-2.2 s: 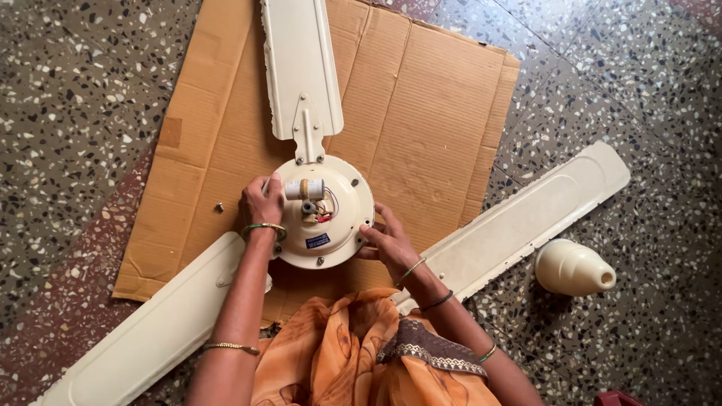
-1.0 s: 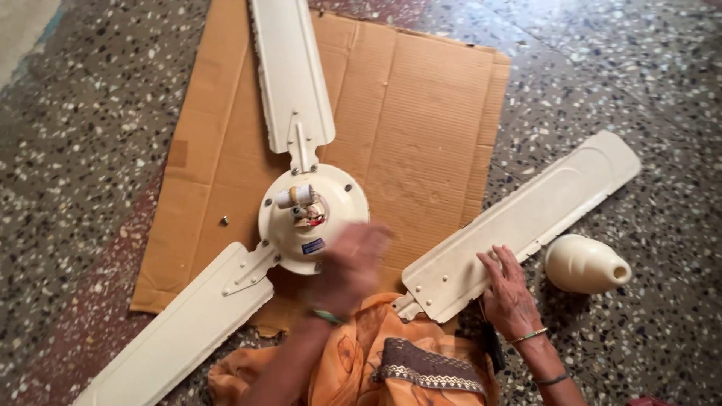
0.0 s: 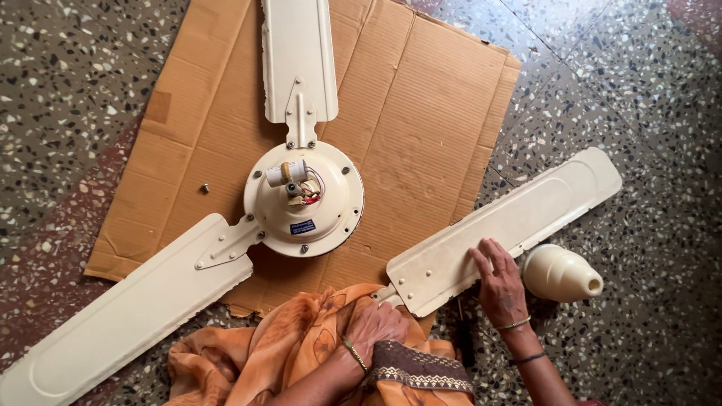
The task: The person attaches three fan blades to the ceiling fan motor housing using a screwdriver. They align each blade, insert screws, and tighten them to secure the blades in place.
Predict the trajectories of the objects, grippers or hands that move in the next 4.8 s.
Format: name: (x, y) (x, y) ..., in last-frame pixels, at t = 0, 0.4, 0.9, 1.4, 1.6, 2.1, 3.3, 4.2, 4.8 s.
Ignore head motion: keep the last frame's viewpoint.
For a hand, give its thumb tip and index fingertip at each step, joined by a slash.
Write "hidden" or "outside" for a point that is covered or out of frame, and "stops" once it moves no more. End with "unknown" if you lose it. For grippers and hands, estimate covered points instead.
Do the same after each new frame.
separate cream fan blade: (502, 231) (501, 227) (508, 197) (536, 233) (514, 289) (472, 304) (471, 285) (469, 214) (469, 214)
left hand: (396, 330)/(392, 328) (393, 341)/(387, 339) (398, 340)/(388, 337) (401, 324)/(397, 290) (411, 299)/(443, 258) (424, 283)/(436, 295) (408, 279)/(411, 292) (261, 391)/(262, 369) (171, 299)/(151, 282)
right hand: (495, 271)/(473, 247) (493, 260)/(470, 246) (501, 224)/(485, 216) (581, 235)/(555, 204) (585, 281)/(554, 247) (479, 269)/(474, 250) (460, 246)/(456, 237) (416, 239)/(409, 213) (236, 184)/(224, 172)

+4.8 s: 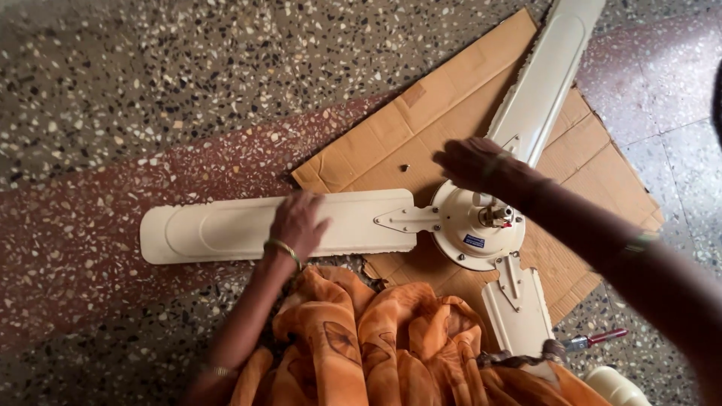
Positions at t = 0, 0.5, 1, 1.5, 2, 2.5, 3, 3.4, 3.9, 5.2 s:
cream ceiling fan motor with two blades attached: (478, 223) (478, 223) (479, 212) (486, 209) (482, 206) (485, 201) (482, 191) (479, 195) (481, 198) (473, 189)
left hand: (330, 219)/(319, 195) (338, 198)/(317, 196) (340, 203)/(319, 196) (342, 197)/(321, 192) (340, 185)/(319, 175) (339, 205)/(325, 195) (343, 230)/(330, 225) (330, 211)/(315, 200) (330, 204)/(315, 193) (324, 203)/(312, 183)
right hand: (448, 175)/(443, 161) (401, 163)/(406, 153) (446, 112)/(444, 116) (505, 124)/(482, 110) (509, 123)/(498, 107) (498, 115)/(485, 98) (479, 96)/(464, 92) (486, 102)/(469, 90) (483, 111)/(466, 96) (423, 152)/(430, 149)

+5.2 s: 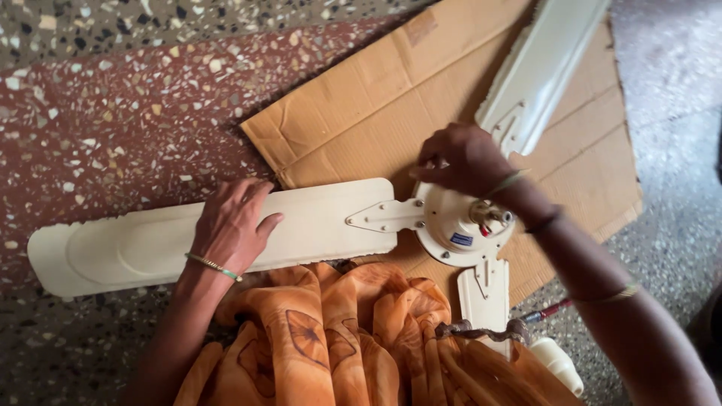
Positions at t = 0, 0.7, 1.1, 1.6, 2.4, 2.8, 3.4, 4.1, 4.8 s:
cream ceiling fan motor with two blades attached: (465, 219) (450, 195) stops
separate cream fan blade: (487, 309) (487, 309) (487, 309) (449, 341) (443, 311) (468, 357) (442, 360) (443, 359) (450, 344)
cream plastic fan canopy cone: (557, 365) (557, 365) (557, 365) (557, 365) (557, 365) (557, 365) (524, 378) (570, 292) (573, 296)
left hand: (280, 216)/(265, 184) (300, 257)/(308, 220) (432, 367)/(457, 337) (458, 321)/(449, 321) (455, 283)/(423, 286) (454, 288)/(449, 288) (452, 289)/(422, 298) (459, 294)/(444, 292) (452, 293)/(434, 293)
right hand: (418, 171)/(426, 166) (565, 306)/(554, 302) (550, 335)/(544, 329) (522, 334)/(516, 330) (504, 313)/(499, 310) (536, 321)/(527, 321) (502, 393)/(504, 391) (563, 319)/(568, 318) (518, 323)/(517, 318)

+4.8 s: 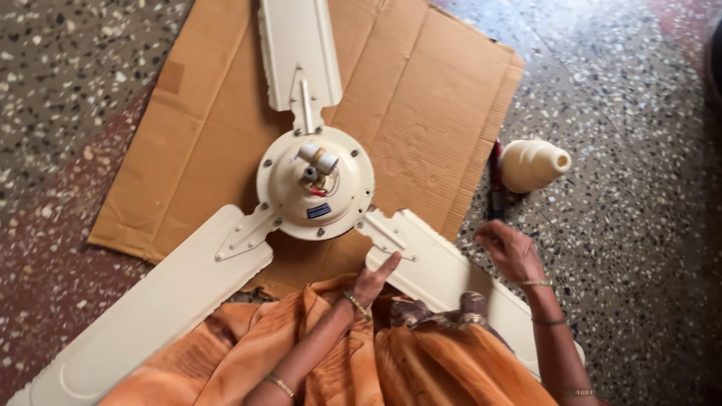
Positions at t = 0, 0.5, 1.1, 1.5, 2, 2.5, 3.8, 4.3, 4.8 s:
separate cream fan blade: (474, 290) (472, 268) (468, 244) (466, 245) (468, 246) (473, 252) (470, 249) (490, 245) (505, 236)
left hand: (398, 258)/(398, 264) (410, 245)/(411, 267) (408, 238)/(411, 238) (407, 238)/(408, 239) (404, 238)/(409, 234) (404, 237)/(407, 246) (408, 259)/(390, 256) (417, 245)/(414, 242) (385, 233)/(370, 209)
right hand: (481, 239)/(480, 234) (472, 233)/(472, 229) (464, 212)/(466, 208) (468, 203)/(471, 200) (413, 210)/(412, 203) (389, 202)/(389, 198) (432, 205)/(438, 196) (451, 248)/(438, 221) (463, 227)/(456, 212)

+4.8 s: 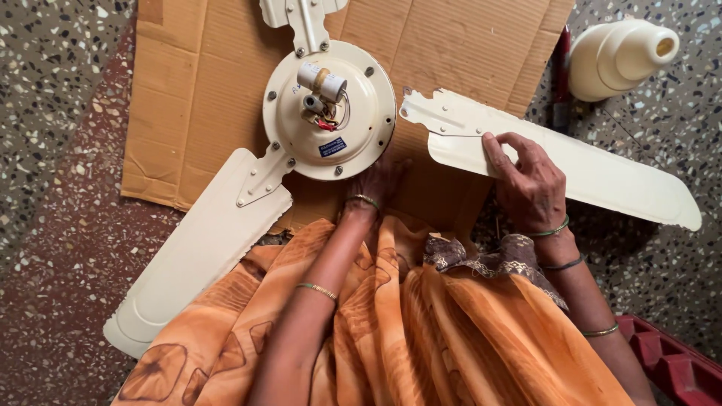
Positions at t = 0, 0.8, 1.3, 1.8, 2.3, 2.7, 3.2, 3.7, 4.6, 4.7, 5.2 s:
separate cream fan blade: (553, 162) (547, 152) (551, 174) (554, 166) (549, 169) (549, 169) (534, 173) (555, 170) (531, 171) stops
small metal screw: hidden hidden hidden (417, 200) (424, 191) (441, 180) hidden hidden hidden hidden hidden
left hand: (407, 160)/(388, 132) (432, 123)/(413, 79) (406, 179)/(410, 162) (421, 205)/(417, 190) (425, 201)/(414, 168) (417, 188)/(411, 173) (415, 178)/(406, 165) (430, 169)/(417, 154) (398, 146)/(416, 153) (399, 145)/(416, 153) (396, 145)/(410, 164)
right hand: (495, 152)/(483, 133) (503, 144)/(491, 124) (493, 168)/(464, 153) (476, 185)/(460, 151) (440, 208)/(429, 189) (444, 186)/(438, 176) (516, 116)/(518, 110) (531, 105)/(534, 99) (510, 106)/(511, 101) stops

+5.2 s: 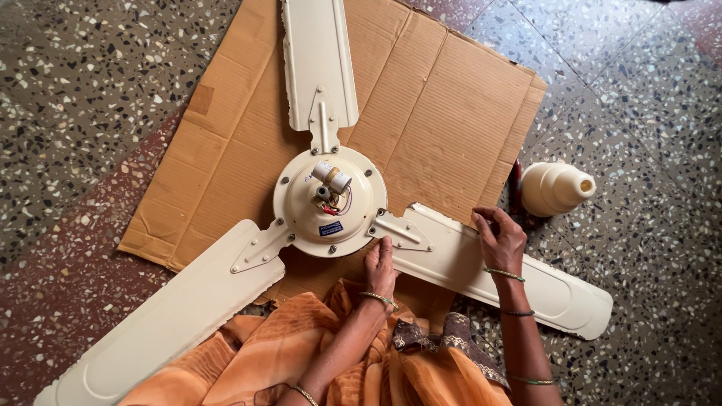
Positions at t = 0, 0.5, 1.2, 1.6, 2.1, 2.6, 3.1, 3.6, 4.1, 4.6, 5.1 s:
small metal screw: hidden (398, 227) (377, 230) (376, 230) (375, 231) (379, 231) stops
left hand: (385, 235)/(395, 252) (387, 236)/(398, 252) (389, 242)/(402, 242) (390, 244)/(401, 242) (388, 239)/(400, 238) (392, 241)/(403, 240) (398, 243)/(405, 241) (395, 241)/(407, 247) (397, 239)/(407, 253) (398, 247)/(404, 241) (401, 247)/(406, 240)
right hand: (477, 216)/(478, 211) (400, 236)/(401, 228) (378, 238)/(377, 227) (375, 236)/(380, 230) (384, 245)/(372, 230) (381, 237)/(383, 234) (375, 237)/(382, 230) (422, 206)/(423, 203) (437, 180)/(437, 176) (378, 236)/(377, 228) (374, 237)/(384, 235)

